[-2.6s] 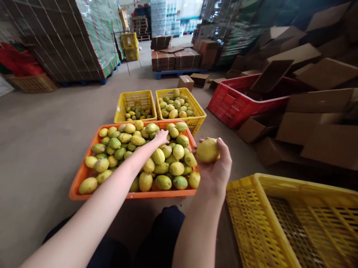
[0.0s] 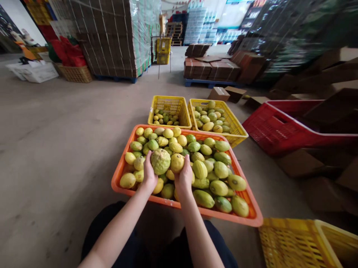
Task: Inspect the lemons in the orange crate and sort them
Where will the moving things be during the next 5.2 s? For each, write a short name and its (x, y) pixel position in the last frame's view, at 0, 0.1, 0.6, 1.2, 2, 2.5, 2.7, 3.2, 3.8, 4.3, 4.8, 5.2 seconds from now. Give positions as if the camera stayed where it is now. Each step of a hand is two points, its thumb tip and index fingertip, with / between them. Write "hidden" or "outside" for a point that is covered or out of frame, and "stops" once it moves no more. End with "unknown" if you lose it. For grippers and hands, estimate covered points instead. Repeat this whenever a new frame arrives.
smooth yellow lemon: (177, 162) (177, 163) (179, 164) (179, 161) (177, 159) (178, 154) (177, 153) (178, 154) (179, 153) (175, 158) (172, 156) (166, 153)
large bumpy green lemon: (160, 161) (161, 161) (162, 163) (164, 158) (161, 155) (156, 150) (158, 151) (161, 152) (155, 148) (152, 150) (157, 162) (157, 162)
left hand: (150, 151)/(153, 148) (150, 152)/(154, 149) (152, 152)/(155, 151) (157, 149)/(164, 154) (151, 147)/(164, 154) (162, 159)/(151, 141) (164, 159)/(156, 141) (164, 160)/(160, 141) (162, 153)/(153, 142) (144, 139)/(155, 147) (151, 146)/(157, 150) (150, 147)/(158, 148)
right hand: (184, 153)/(180, 156) (184, 154)/(181, 156) (187, 155)/(182, 157) (181, 151)/(177, 159) (179, 150)/(175, 159) (170, 156)/(183, 152) (171, 157)/(182, 150) (169, 157)/(182, 150) (171, 157)/(181, 151) (180, 150)/(170, 157) (171, 156)/(172, 148) (151, 169)/(160, 150)

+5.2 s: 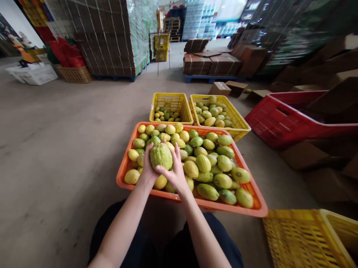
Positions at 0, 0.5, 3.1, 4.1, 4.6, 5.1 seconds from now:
smooth yellow lemon: (170, 148) (155, 142) hidden (161, 148) stops
large bumpy green lemon: (161, 157) (162, 159) (182, 151) (180, 152) (182, 155) (182, 155)
right hand: (156, 164)/(164, 146) (155, 170)/(165, 146) (179, 148)/(187, 149) (189, 146)/(181, 145) (190, 146)/(183, 146) (189, 147)/(185, 146)

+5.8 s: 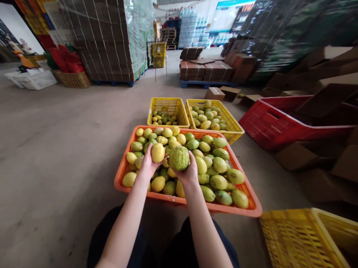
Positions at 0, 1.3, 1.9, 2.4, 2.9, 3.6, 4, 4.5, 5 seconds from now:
large bumpy green lemon: (179, 159) (190, 153) (201, 158) (237, 120) (230, 126) stops
ridged yellow-green lemon: (201, 165) (201, 165) (201, 165) (201, 165) (201, 165) (197, 153) (211, 154) (237, 164) (234, 163)
left hand: (152, 142)/(160, 143) (163, 118)/(165, 116) (144, 168)/(146, 169) (128, 173)/(127, 175) (138, 165)/(138, 168) (142, 163)/(144, 165) (155, 151)/(159, 154) (178, 161)/(181, 154) (178, 162)/(183, 153)
right hand: (187, 151)/(181, 149) (202, 148)/(200, 148) (209, 148)/(208, 149) (248, 109)/(247, 113) (239, 144)/(237, 147) (199, 147)/(205, 146) (220, 144)/(210, 142) (247, 151)/(235, 152) (242, 151)/(233, 154)

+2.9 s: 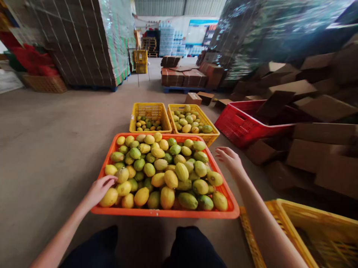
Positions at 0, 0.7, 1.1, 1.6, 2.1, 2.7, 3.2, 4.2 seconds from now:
ridged yellow-green lemon: (182, 172) (176, 160) (188, 161) (212, 169) (210, 168) (164, 163) (156, 167) (158, 160)
pale rough yellow-green lemon: (161, 165) (161, 165) (161, 165) (162, 164) (163, 163) (130, 154) (136, 166) (134, 159)
left hand: (117, 179)/(117, 181) (121, 176)/(124, 177) (136, 160)/(140, 164) (160, 168)/(164, 160) (161, 170)/(165, 159) (123, 154)/(128, 151) (129, 151)/(137, 157) (128, 152)/(135, 147)
right hand: (214, 147)/(213, 149) (177, 154)/(183, 152) (196, 150)/(188, 148) (219, 155)/(210, 156) (216, 155)/(209, 158) (162, 153)/(163, 156) (161, 152)/(157, 157) (163, 153)/(158, 151)

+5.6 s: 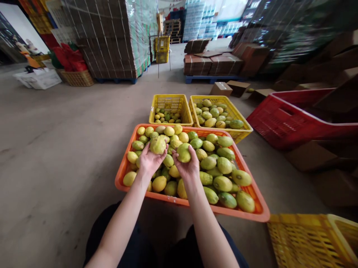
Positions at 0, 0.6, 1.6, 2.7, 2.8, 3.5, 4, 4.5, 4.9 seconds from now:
ridged yellow-green lemon: (184, 153) (179, 152) (182, 148) (183, 150) (181, 151) (177, 155) (168, 153) (159, 152) (152, 150)
pale rough yellow-green lemon: (158, 145) (155, 147) (161, 143) (163, 146) (161, 147) (160, 150) (161, 156) (161, 153) (176, 149)
left hand: (151, 142)/(158, 137) (149, 141)/(156, 134) (158, 142)/(157, 134) (169, 150)/(161, 139) (156, 137)/(162, 143) (154, 141)/(162, 142) (157, 144)/(161, 142) (152, 142)/(156, 141) (140, 138)/(152, 142)
right hand: (185, 145)/(185, 144) (179, 146)/(180, 143) (173, 147)/(180, 142) (176, 145)/(181, 142) unknown

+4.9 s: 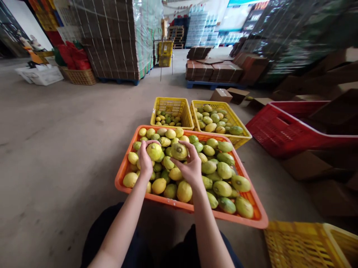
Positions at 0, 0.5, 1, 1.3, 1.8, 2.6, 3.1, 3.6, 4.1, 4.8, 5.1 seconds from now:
ridged yellow-green lemon: (154, 151) (156, 151) (156, 151) (159, 153) (156, 152) (163, 150) (204, 130) hidden hidden hidden hidden
pale rough yellow-green lemon: (179, 151) (178, 151) (181, 156) (182, 157) (174, 157) hidden hidden hidden hidden hidden hidden
long smooth green lemon: (224, 170) (224, 170) (224, 170) (224, 170) (224, 170) (224, 170) (224, 170) (224, 170) (215, 156) (205, 139) (242, 157)
left hand: (143, 139)/(155, 144) (145, 140)/(156, 138) (152, 143)/(155, 136) (154, 145)/(156, 138) (151, 147)/(153, 139) (159, 147)/(162, 140) (206, 123)/(205, 122) (210, 131)/(209, 128) (160, 161)/(159, 161) (151, 161)/(154, 162) (160, 163)/(164, 164)
right hand: (170, 157)/(178, 143) (175, 153)/(177, 145) (191, 148)/(182, 147) (195, 149)/(186, 146) (180, 149)/(176, 150) (200, 144)/(196, 142) (305, 172)/(300, 170) (300, 173)/(294, 172) (214, 145)/(212, 146) (205, 133)/(204, 136) (246, 151)/(235, 142)

